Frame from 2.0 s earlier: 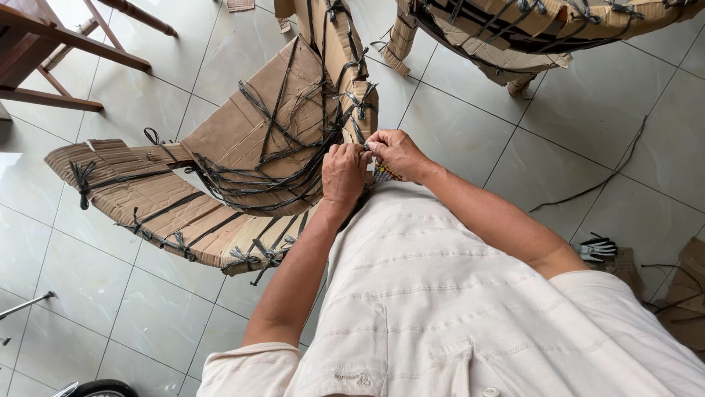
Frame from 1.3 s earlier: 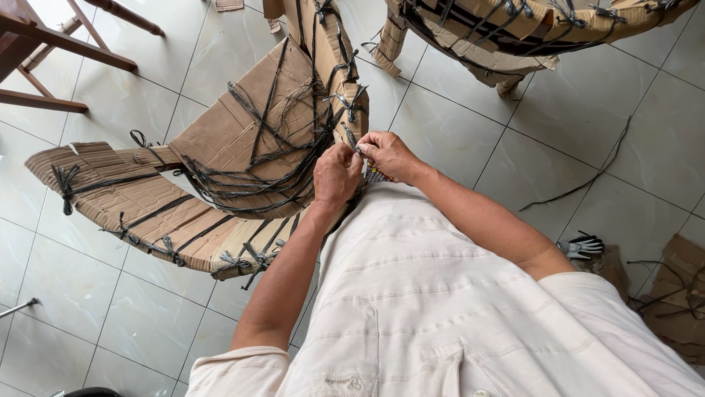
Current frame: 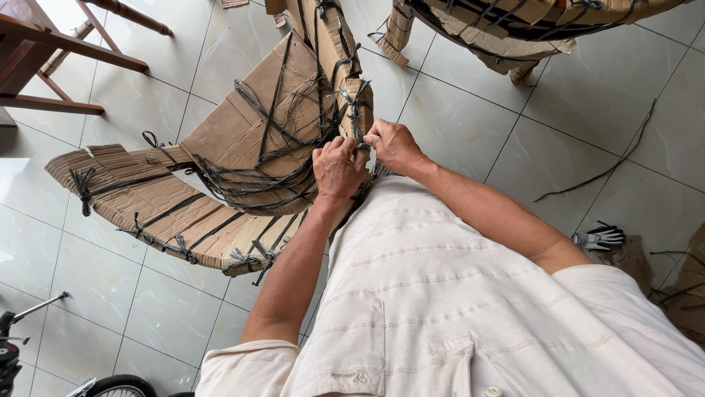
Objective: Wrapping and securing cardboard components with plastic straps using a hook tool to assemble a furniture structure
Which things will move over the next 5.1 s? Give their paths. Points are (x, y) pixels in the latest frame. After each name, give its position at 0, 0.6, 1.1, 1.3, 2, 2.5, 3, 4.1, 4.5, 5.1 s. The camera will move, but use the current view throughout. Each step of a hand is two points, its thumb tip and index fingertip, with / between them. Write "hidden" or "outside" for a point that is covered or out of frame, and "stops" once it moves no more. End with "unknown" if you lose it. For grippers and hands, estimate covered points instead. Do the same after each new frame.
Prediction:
cardboard-wrapped chair: (260, 152) (256, 150) (259, 148) (264, 150) (265, 152) (253, 163) (244, 174) (242, 166) stops
left hand: (359, 153)/(354, 155) (343, 202)/(322, 188) (350, 211)/(329, 195) (354, 207)/(331, 195) (352, 208)/(332, 197) (354, 214)/(332, 201) (256, 216)/(233, 210) (204, 240)/(190, 257) stops
right hand: (366, 135)/(371, 141) (474, 182)/(479, 188) (473, 195)/(477, 198) (444, 177)/(450, 176) (442, 188)/(439, 191) (402, 207)/(407, 204) (399, 208)/(405, 206) (354, 97)/(365, 68) (355, 97)/(367, 71) (359, 95)/(371, 70)

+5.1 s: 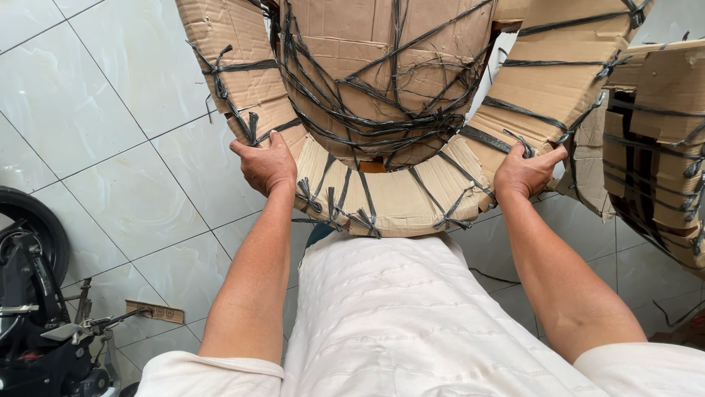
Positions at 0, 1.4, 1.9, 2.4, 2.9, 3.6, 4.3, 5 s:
cardboard-wrapped chair: (382, 103) (381, 105) (382, 106) (381, 105) (381, 104) (380, 104) (384, 104) (397, 106)
right hand: (519, 146)/(557, 145) (522, 148)/(560, 145) (520, 148)/(558, 145) (521, 148)/(560, 145) (521, 148)/(561, 146) (521, 148)/(562, 145) (534, 147)/(586, 138) (339, 148)/(343, 141)

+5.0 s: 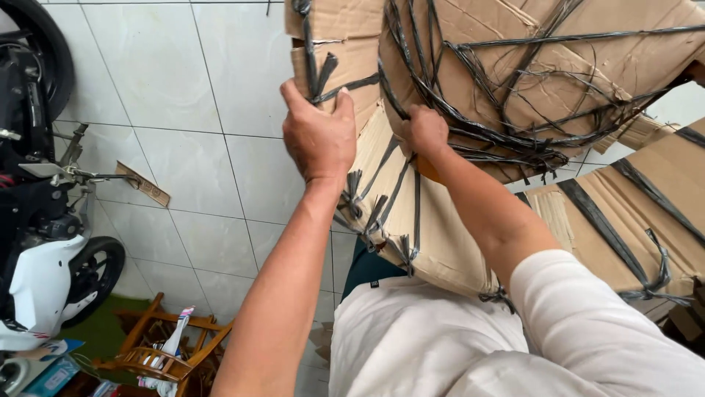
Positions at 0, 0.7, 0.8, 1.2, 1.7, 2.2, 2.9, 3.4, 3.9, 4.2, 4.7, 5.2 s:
cardboard-wrapped chair: (507, 116) (526, 141) stops
length of black plastic strap: (405, 112) (497, 203) (495, 221) (506, 247) (542, 258) (581, 266) (632, 279) (703, 362) (633, 375) (618, 350) (628, 368) outside
left hand: (341, 94)/(305, 85) (502, 228)/(497, 191) (507, 211)/(517, 208) (488, 190)/(503, 174) (471, 142)/(493, 120) (437, 140)/(457, 119) (387, 154)/(394, 152) (467, 280)/(503, 257) (453, 300)/(461, 295) (391, 274)/(404, 299) (498, 330)/(489, 337) (546, 341)/(523, 343)
right hand: (404, 125)/(412, 119) (494, 241)/(484, 239) (491, 259)/(486, 255) (528, 292)/(536, 290) (597, 334)/(585, 323) (691, 351)/(663, 350) outside outside (507, 340)/(500, 320) (488, 348)/(487, 343) (579, 358)/(575, 353) outside

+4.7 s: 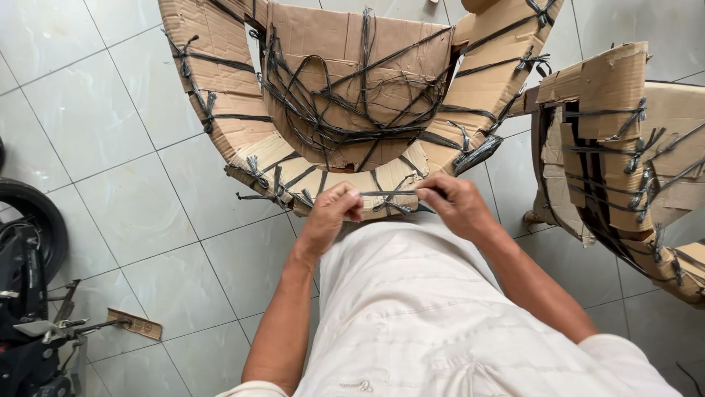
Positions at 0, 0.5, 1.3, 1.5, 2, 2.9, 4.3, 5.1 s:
cardboard-wrapped chair: (355, 108) (355, 108) (355, 108) (355, 108) (355, 108) (352, 107) (347, 93) (362, 120)
length of black plastic strap: (441, 179) (416, 216) (445, 208) (508, 232) (554, 289) (507, 358) (382, 243) (337, 225)
left hand: (357, 194)/(358, 204) (389, 187)/(387, 203) (340, 174)/(337, 181) (327, 162)/(325, 174) (336, 200)/(328, 182) (329, 197)/(327, 198) (335, 188)/(330, 193) (346, 187)/(338, 188)
right hand: (419, 193)/(416, 192) (428, 236)/(425, 232) (472, 201)/(470, 203) (543, 215)/(543, 220) (692, 298)/(687, 308) (548, 348)/(552, 361) (378, 240)/(376, 242) (360, 224)/(347, 232)

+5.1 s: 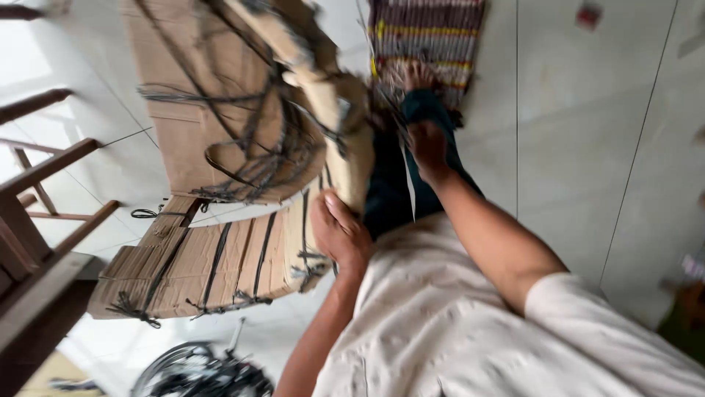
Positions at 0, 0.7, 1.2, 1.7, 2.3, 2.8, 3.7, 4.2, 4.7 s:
cardboard-wrapped chair: (248, 154) (263, 123) (253, 145) (248, 171) stops
length of black plastic strap: (405, 154) (358, 119) (336, 111) (314, 103) (324, 199) (362, 200) (346, 213) (373, 218) (386, 206)
left hand: (327, 198)/(334, 196) (330, 204)/(329, 190) (318, 181)/(335, 183) (319, 117)/(331, 121) (291, 192)/(305, 189) (363, 197)/(366, 191) (343, 199)/(356, 219) (337, 196)/(354, 212) (354, 190)/(346, 196)
right hand: (411, 120)/(417, 143) (371, 123)/(368, 122) (351, 119)/(346, 124) (368, 106)/(383, 137) (399, 169)/(401, 181) (366, 235)/(383, 236) (346, 203)/(358, 204) (397, 226)/(406, 228) (436, 203)/(435, 196)

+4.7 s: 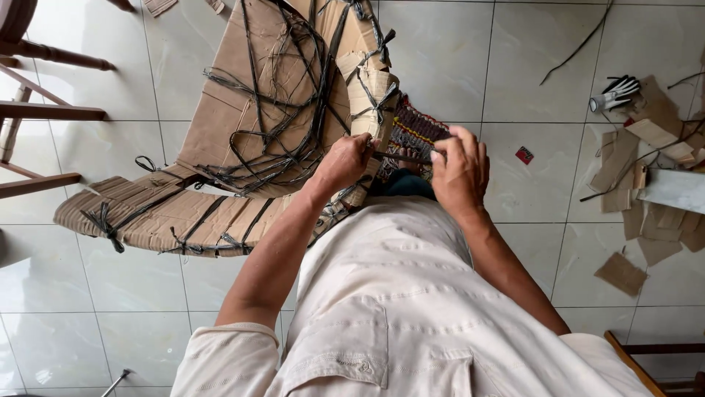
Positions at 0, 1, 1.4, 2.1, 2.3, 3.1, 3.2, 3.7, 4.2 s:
length of black plastic strap: (399, 158) (366, 142) (368, 160) (367, 152) (367, 155) (386, 158) (379, 150) (369, 136) (368, 142)
left hand: (377, 144)/(366, 153) (377, 117)/(362, 142) (366, 164)/(364, 154) (368, 162)/(361, 163) (353, 154)/(345, 160) (383, 162)/(384, 155) (379, 155)/(381, 153) (375, 149)/(375, 152) (371, 138)/(369, 146)
right hand: (438, 152)/(439, 146) (372, 160)/(377, 168) (369, 159)/(365, 166) (374, 152)/(369, 152) (392, 153)/(389, 157) (397, 154)/(397, 165) (393, 136)/(383, 143) (377, 148)/(373, 144) (369, 153)/(376, 144)

